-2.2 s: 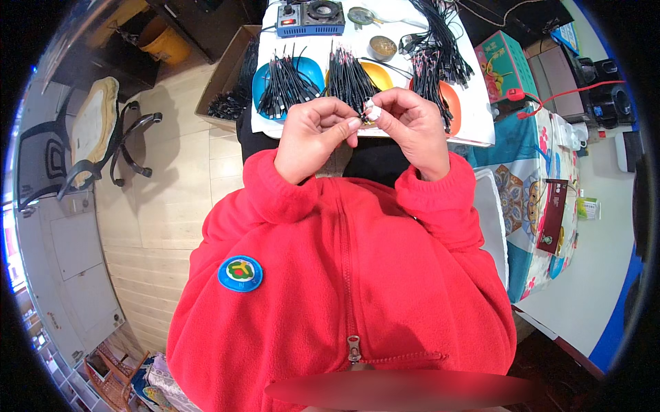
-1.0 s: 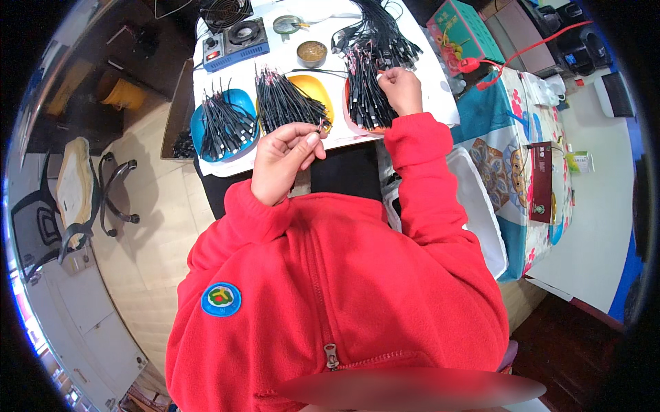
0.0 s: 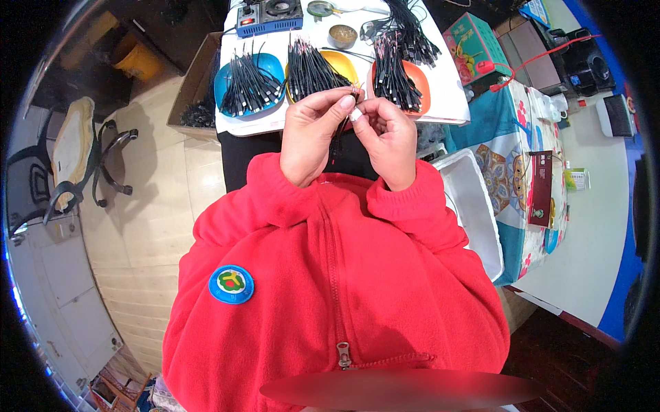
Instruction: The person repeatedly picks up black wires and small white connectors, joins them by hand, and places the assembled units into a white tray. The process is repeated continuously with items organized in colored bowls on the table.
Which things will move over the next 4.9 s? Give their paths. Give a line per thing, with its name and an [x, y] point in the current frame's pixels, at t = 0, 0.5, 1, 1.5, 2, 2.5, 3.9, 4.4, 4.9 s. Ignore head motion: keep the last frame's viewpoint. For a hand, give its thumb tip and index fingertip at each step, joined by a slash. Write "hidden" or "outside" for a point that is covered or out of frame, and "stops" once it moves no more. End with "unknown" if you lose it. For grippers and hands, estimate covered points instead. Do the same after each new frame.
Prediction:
bunch of black wires with stripped ends: [348, 111] [357, 120] [358, 129] [351, 125] [336, 111] [316, 61] [357, 154] [353, 149] [354, 156]
long black wire with connector: hidden hidden hidden [412, 34] [425, 27] [317, 131] hidden hidden hidden
left hand: [349, 100]/[356, 90] [351, 120]/[359, 118] [351, 132]/[362, 134] [346, 130]/[353, 137] [333, 115]/[341, 121] [317, 26]/[332, 27] [347, 153]/[362, 148] [350, 155]/[359, 147] [346, 157]/[360, 157]
right hand: [357, 115]/[357, 112] [366, 118]/[366, 108] [370, 124]/[355, 116] [411, 41]/[415, 41] [424, 18]/[429, 25] [326, 159]/[329, 150] [371, 147]/[371, 136] [371, 148]/[374, 138] [376, 153]/[365, 141]

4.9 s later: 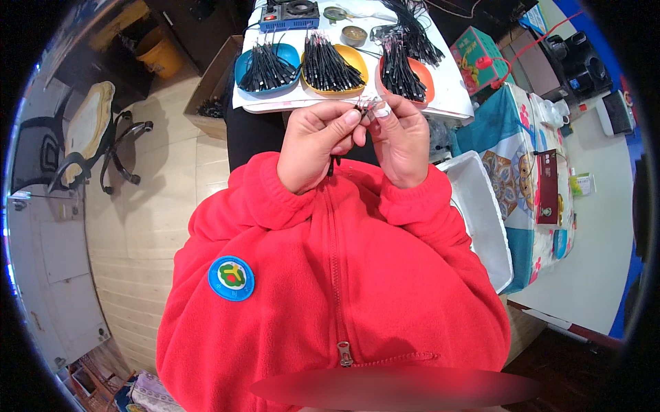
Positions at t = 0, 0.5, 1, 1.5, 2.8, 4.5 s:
bunch of black wires with stripped ends: [361, 113] [367, 125] [370, 131] [371, 137] [362, 135] [361, 140]
left hand: [352, 113]/[366, 115] [358, 128]/[370, 133] [364, 136]/[372, 137] [365, 141]/[375, 140] [359, 137]/[364, 141] [353, 147]/[354, 143]
right hand: [381, 110]/[371, 101] [385, 119]/[374, 108] [383, 123]/[373, 116] [385, 129]/[368, 123] [366, 127]/[372, 138] [379, 146]/[379, 132]

